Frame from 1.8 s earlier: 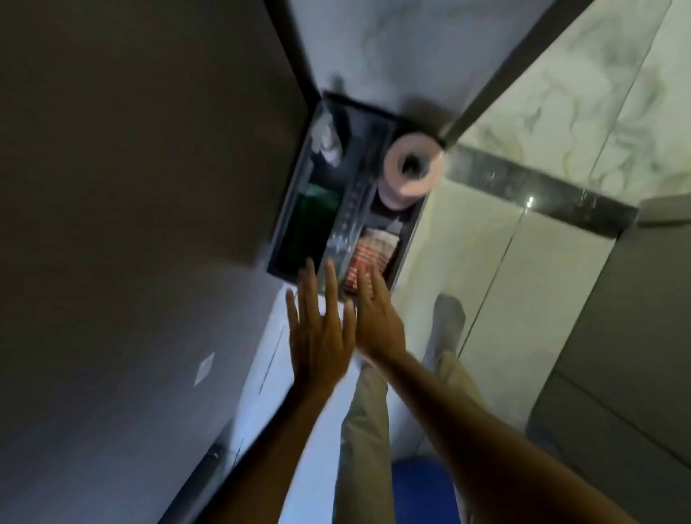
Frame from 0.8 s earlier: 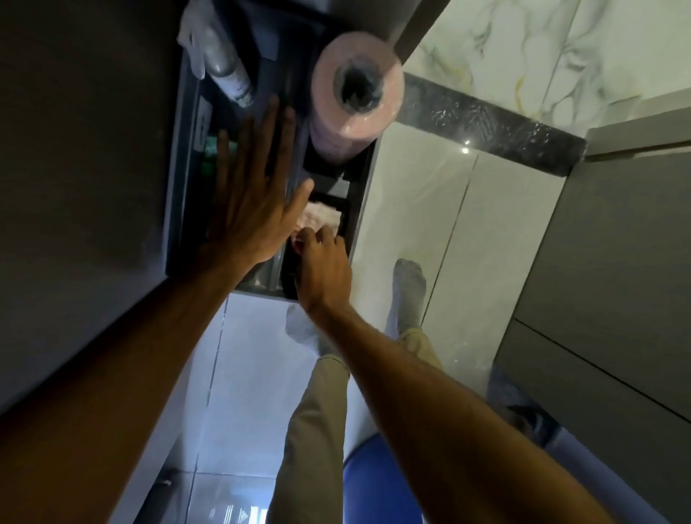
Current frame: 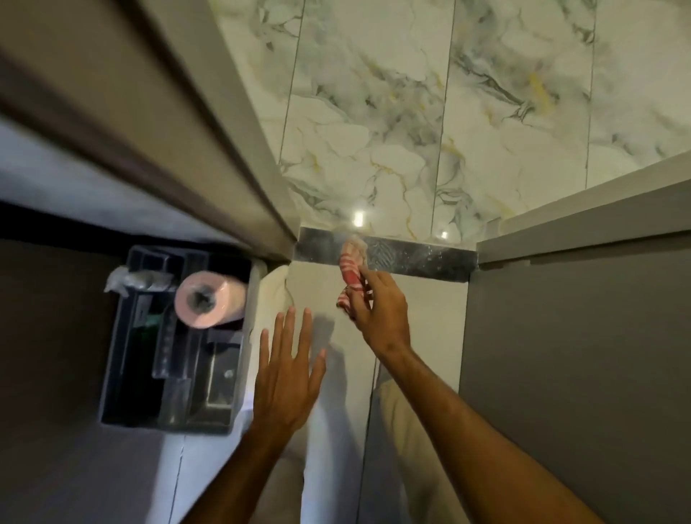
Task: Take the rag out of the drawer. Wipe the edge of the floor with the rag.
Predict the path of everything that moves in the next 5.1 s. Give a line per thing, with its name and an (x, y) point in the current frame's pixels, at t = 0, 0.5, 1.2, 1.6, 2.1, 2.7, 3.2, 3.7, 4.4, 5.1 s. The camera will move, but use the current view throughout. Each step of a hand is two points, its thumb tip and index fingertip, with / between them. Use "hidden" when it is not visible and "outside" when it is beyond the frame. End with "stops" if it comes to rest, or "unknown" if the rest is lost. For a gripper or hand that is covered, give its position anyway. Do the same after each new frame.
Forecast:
red and white striped rag: (352, 274) (350, 252) (327, 255) (323, 245) (321, 250) (346, 257) (339, 250) (394, 265) (365, 256) (435, 260)
left hand: (326, 345)/(308, 317) (338, 294)/(321, 283) (322, 288)/(308, 276) (318, 287)/(307, 274) (319, 287)/(307, 275) (321, 288)/(308, 275) (320, 288)/(309, 275) (347, 289)/(339, 271) (346, 285)/(339, 267) (368, 283)/(362, 263)
right hand: (348, 289)/(360, 269) (343, 262)/(345, 254) (322, 277)/(325, 260) (317, 254)/(317, 233) (320, 266)/(319, 246) (338, 265)/(344, 246) (333, 262)/(338, 240) (386, 269)/(403, 257) (356, 274)/(357, 255) (422, 261)/(439, 251)

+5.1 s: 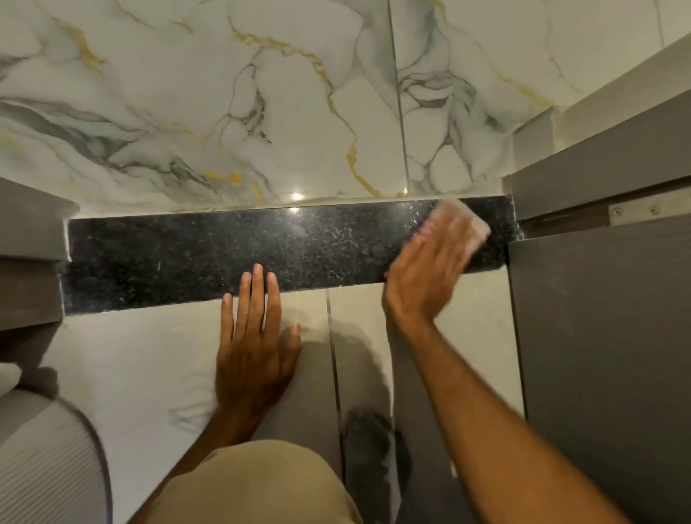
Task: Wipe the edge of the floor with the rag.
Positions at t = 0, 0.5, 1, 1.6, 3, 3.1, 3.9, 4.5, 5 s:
red and white striped rag: (449, 234) (388, 232) (400, 251) (419, 247) (173, 247) (120, 263) (200, 255) (203, 283) (202, 279)
left hand: (290, 321)/(264, 277) (289, 321)/(263, 278) (290, 322)/(263, 280) (286, 321)/(262, 280) (152, 405)/(112, 377) (157, 403)/(117, 377) (165, 388)/(122, 364) (169, 379)/(122, 356) (176, 378)/(126, 354)
right hand: (403, 242)/(438, 210) (375, 249)/(391, 208) (384, 274)/(412, 240) (382, 260)/(419, 231) (161, 287)/(150, 234) (120, 309)/(104, 254) (190, 290)/(189, 238) (202, 318)/(199, 272) (222, 318)/(200, 275)

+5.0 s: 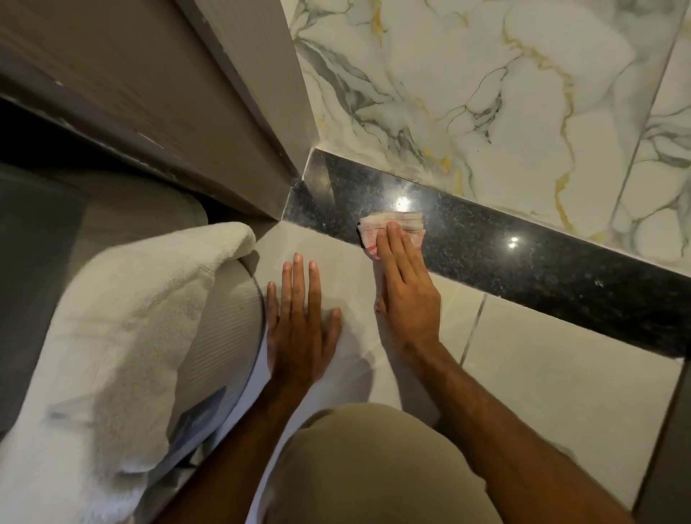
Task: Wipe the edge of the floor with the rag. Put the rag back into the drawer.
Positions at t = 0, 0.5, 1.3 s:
red and white striped rag: (391, 237) (416, 354) hidden
left hand: (332, 305)/(304, 268) (355, 414)/(293, 318) unknown
right hand: (389, 276)/(392, 232) (429, 343)/(437, 280) unknown

